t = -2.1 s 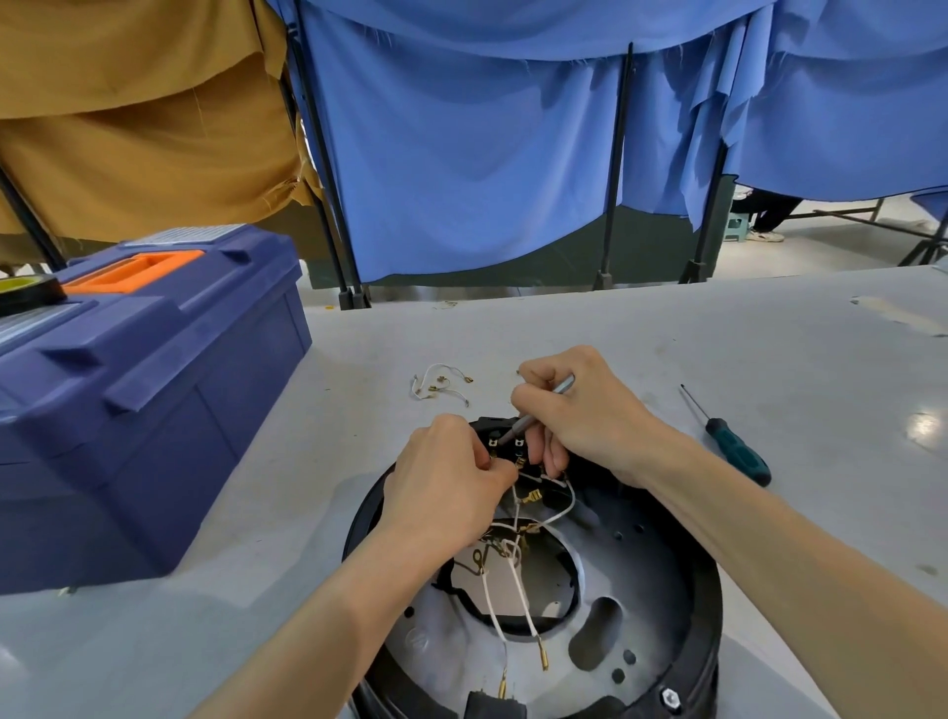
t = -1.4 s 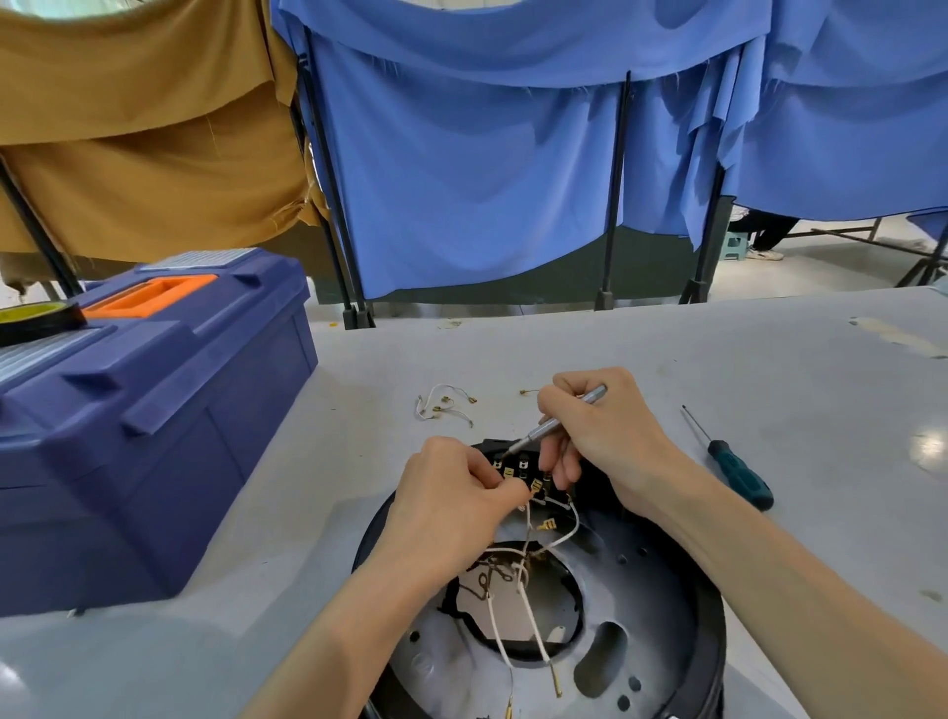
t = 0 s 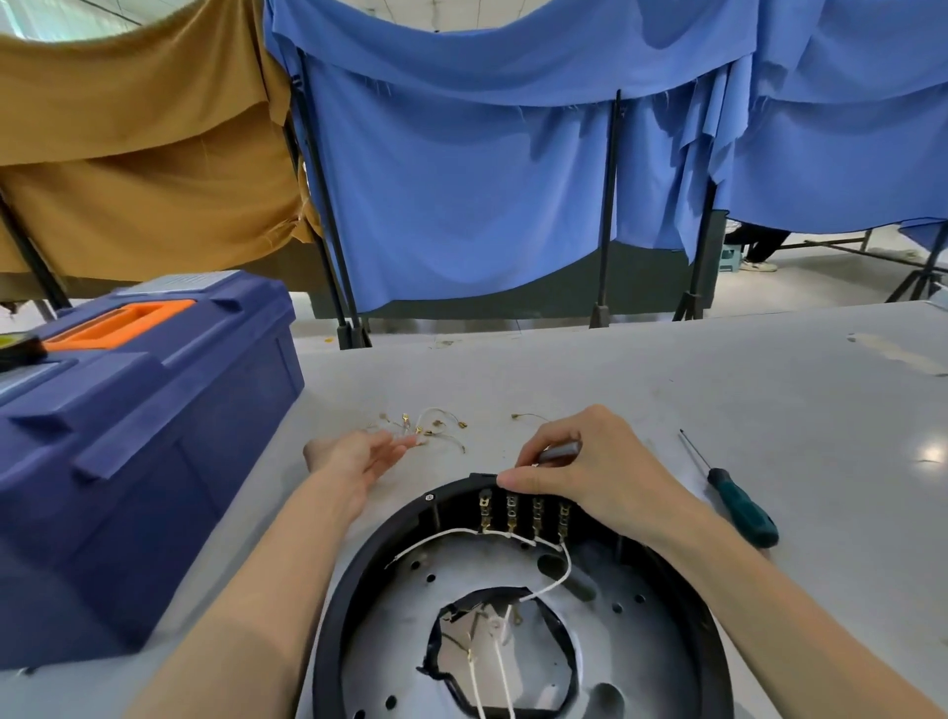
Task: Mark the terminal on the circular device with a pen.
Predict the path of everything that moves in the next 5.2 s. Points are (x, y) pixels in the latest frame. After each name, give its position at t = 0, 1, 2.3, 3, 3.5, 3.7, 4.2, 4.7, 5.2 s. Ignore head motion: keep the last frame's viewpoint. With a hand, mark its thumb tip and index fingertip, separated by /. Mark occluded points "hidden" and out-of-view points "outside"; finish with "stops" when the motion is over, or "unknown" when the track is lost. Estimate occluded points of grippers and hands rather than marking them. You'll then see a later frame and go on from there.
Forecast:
round black appliance base: (518, 630) (510, 656) stops
silver pen: (557, 452) (575, 415) (598, 488) (596, 496) (590, 493) (589, 493) (590, 503) (584, 499) (578, 497)
white wire harness with several brass terminals: (541, 544) (546, 570) (542, 581) (542, 574) (542, 581) (541, 582) (536, 585) (531, 583) (528, 584)
left hand: (392, 445)/(380, 441) (551, 535)/(545, 526) (557, 527)/(549, 549) (557, 528)/(543, 545) (550, 537)/(539, 550) (549, 540)/(538, 551) (547, 552)/(539, 551) (556, 543)/(536, 546) (550, 545)/(536, 546)
right hand: (495, 476)/(516, 477) (532, 413)/(525, 420) (580, 450)/(626, 500) (553, 471)/(605, 511) (569, 470)/(617, 492) (573, 468)/(622, 490) (576, 476)/(625, 495) (574, 465)/(608, 501) (574, 469)/(615, 490)

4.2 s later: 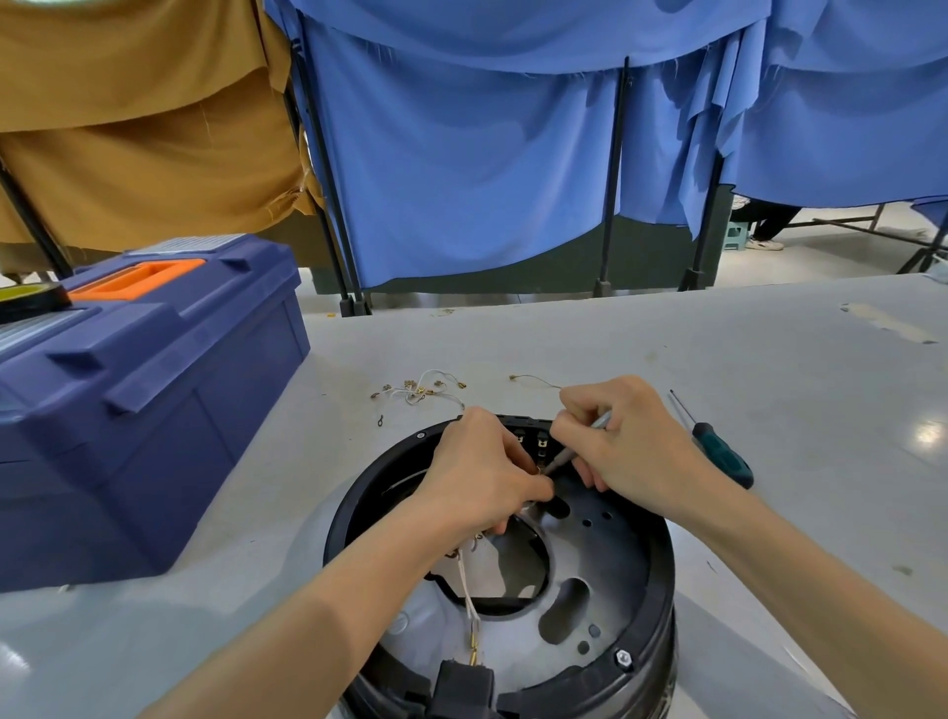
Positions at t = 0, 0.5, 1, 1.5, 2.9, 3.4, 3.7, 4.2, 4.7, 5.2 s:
silver pen: (578, 443) (572, 439) (568, 438) (568, 438) (574, 433) (575, 432) (574, 434) (599, 401) (551, 421) (553, 425)
white wire harness with several brass terminals: (526, 507) (522, 506) (520, 506) (521, 505) (528, 502) (526, 501) (524, 508) (525, 484) (530, 484) (534, 491)
left hand: (538, 489)/(531, 488) (546, 481)/(529, 485) (541, 483)/(529, 485) (544, 483)/(531, 484) (541, 471)/(531, 490) (540, 472)/(532, 487) (532, 481)/(532, 495) (497, 448)/(494, 462) (509, 455)/(503, 465) (520, 461)/(518, 471)
right hand: (566, 419)/(610, 435) (564, 409)/(594, 439) (565, 414)/(602, 431) (564, 412)/(600, 431) (567, 409)/(598, 438) (565, 413)/(602, 433) (564, 411)/(601, 434) (572, 371)/(609, 404) (534, 389)/(573, 418) (533, 390)/(571, 425)

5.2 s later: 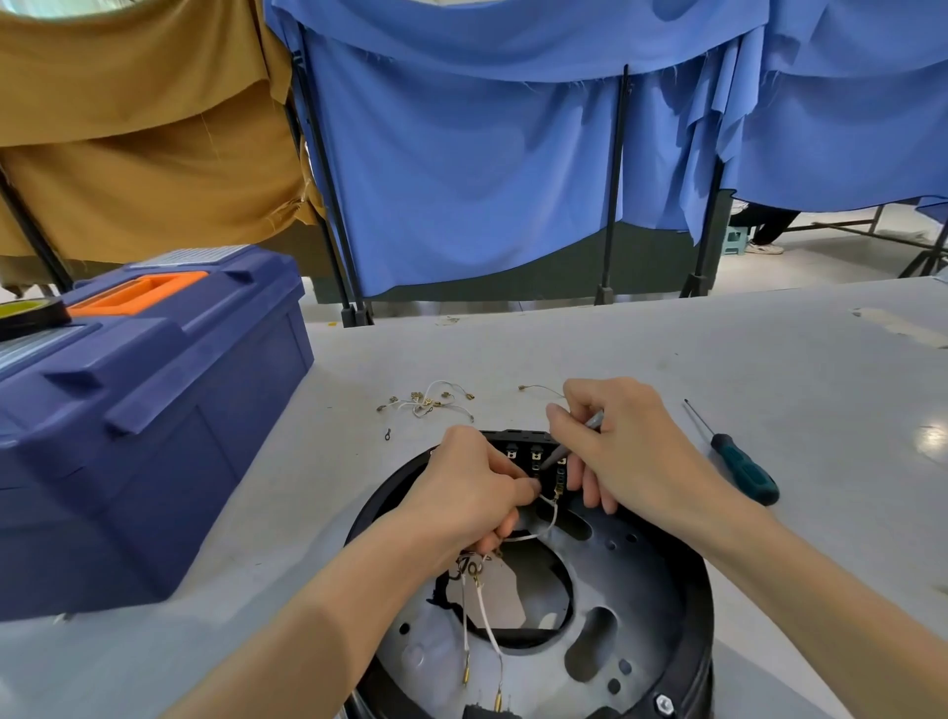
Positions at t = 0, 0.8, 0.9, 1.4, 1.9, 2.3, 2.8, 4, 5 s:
silver pen: (572, 442) (583, 452) (583, 449) (565, 454) (566, 454) (571, 455) (576, 450) (552, 466) (555, 469)
right hand: (550, 405)/(591, 442) (548, 446)/(568, 455) (544, 441)/(580, 462) (556, 427)/(602, 453) (561, 433)/(605, 450) (554, 424)/(593, 454) (560, 429)/(603, 452) (560, 446)/(570, 443) (589, 485)/(581, 473)

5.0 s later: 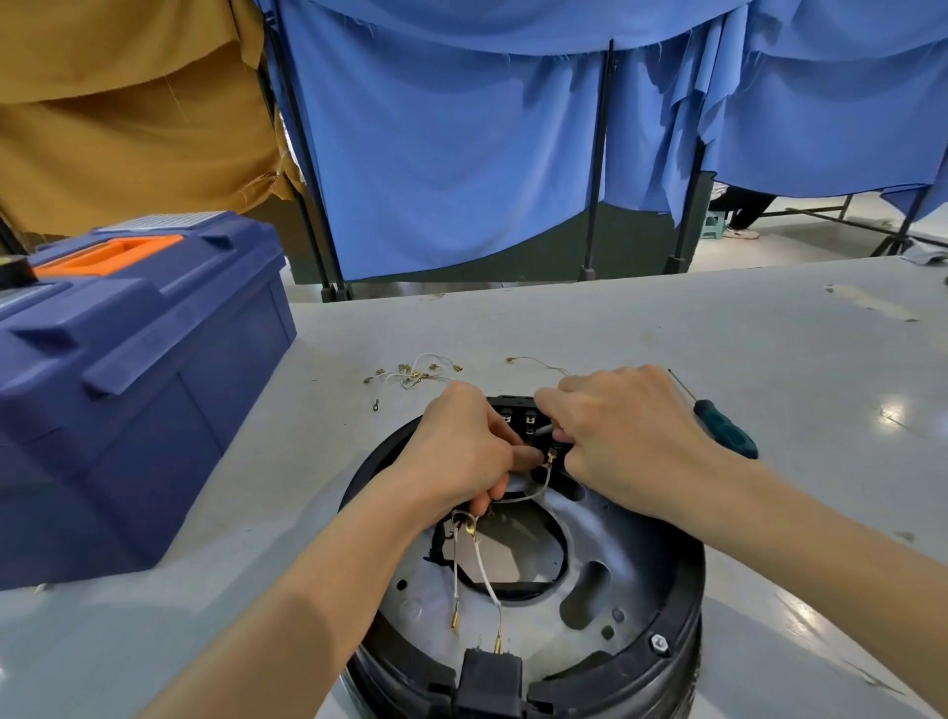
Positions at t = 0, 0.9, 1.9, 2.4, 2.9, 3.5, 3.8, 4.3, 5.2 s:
silver pen: (547, 428) (549, 427) (527, 429) stops
left hand: (541, 447)/(523, 461) (542, 458)/(519, 462) (516, 441)/(506, 455) (516, 442)/(508, 459) (517, 439)/(505, 455) (518, 440)/(506, 457) (518, 443)/(506, 456) (528, 446)/(508, 461) (533, 448)/(505, 469)
right hand: (579, 445)/(573, 431) (552, 411)/(588, 408) (538, 417)/(544, 414) (539, 411)/(535, 411) (542, 426)/(543, 417) (529, 399)/(535, 398) stops

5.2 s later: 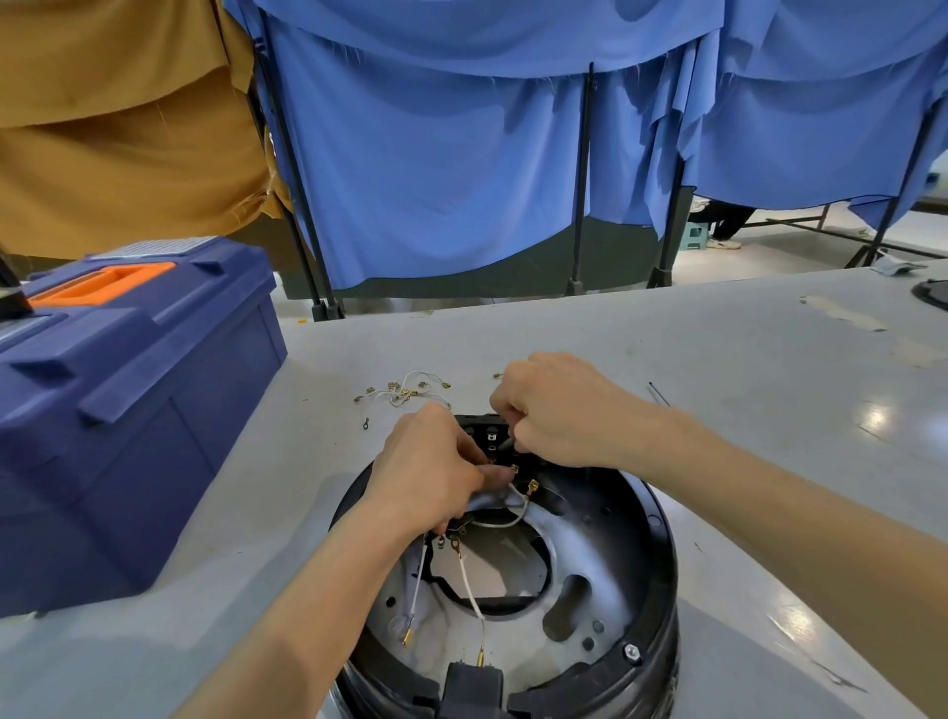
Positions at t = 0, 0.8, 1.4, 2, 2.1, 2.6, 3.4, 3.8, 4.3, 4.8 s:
round black appliance base: (504, 569) (504, 569) (504, 569) (504, 569) (504, 569) (504, 569) (505, 544) stops
silver pen: (508, 442) (519, 448) (496, 440) (487, 447) (484, 448) (485, 455) (546, 388) (533, 400) (531, 402) (572, 404)
white wire harness with several brass terminals: (523, 501) (522, 513) (513, 493) (515, 497) (516, 496) (526, 498) (457, 349) (365, 354) (385, 370) (396, 355)
left hand: (517, 463)/(490, 484) (516, 472)/(487, 486) (468, 454)/(462, 458) (482, 453)/(463, 463) (482, 454)/(460, 464) (488, 458)/(466, 467) (435, 354)/(414, 370) (357, 367)/(348, 379) (342, 395)/(349, 406) (456, 414)/(450, 402)
right hand: (515, 417)/(520, 418) (532, 434)/(556, 431) (494, 440)/(501, 433) (495, 441)/(496, 436) (496, 431)/(499, 432) (505, 445)/(517, 435) (503, 412)/(538, 414) (506, 432)/(538, 420) (506, 430)/(543, 422) (555, 462)/(577, 403)

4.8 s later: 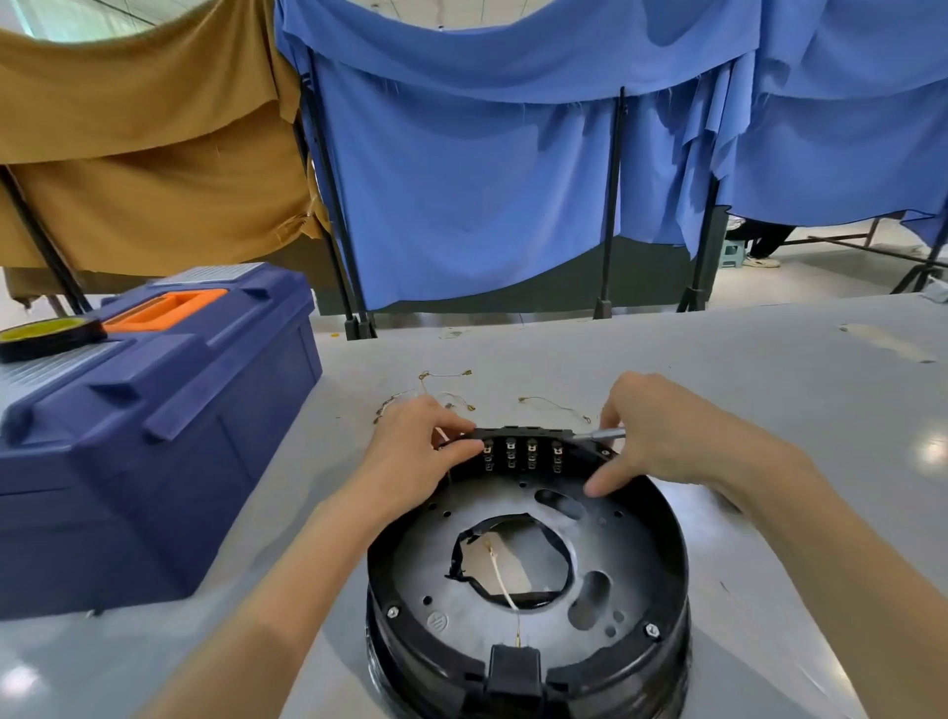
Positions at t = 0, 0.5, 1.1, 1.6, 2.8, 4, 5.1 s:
round black appliance base: (527, 571) (566, 570) (521, 560) (523, 543) (501, 557) stops
silver pen: (595, 434) (627, 408) (616, 406) (603, 408) (618, 479) (642, 402) (603, 421)
left hand: (481, 440)/(476, 428) (504, 416)/(504, 384) (413, 434)/(417, 403) (469, 413)/(467, 411) (567, 461)/(551, 497) (576, 453)/(570, 475) (572, 455)/(567, 477)
right hand: (577, 492)/(600, 433) (602, 460)/(631, 419) (584, 447)/(617, 416) (565, 417)/(587, 407) (598, 456)/(617, 465) (617, 417)/(616, 418) (574, 414)/(607, 438)

